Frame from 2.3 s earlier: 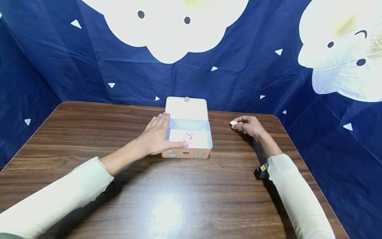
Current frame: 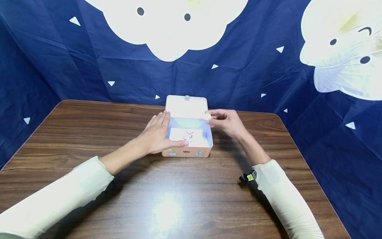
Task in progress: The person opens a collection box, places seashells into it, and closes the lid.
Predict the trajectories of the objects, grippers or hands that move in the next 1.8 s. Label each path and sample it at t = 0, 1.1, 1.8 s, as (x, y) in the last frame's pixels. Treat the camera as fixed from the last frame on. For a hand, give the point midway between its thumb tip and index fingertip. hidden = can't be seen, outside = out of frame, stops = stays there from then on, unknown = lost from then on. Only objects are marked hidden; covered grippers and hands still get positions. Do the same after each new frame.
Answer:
small white seashell: (207, 117) (195, 118) hidden
right hand: (202, 118) (190, 119) (187, 120)

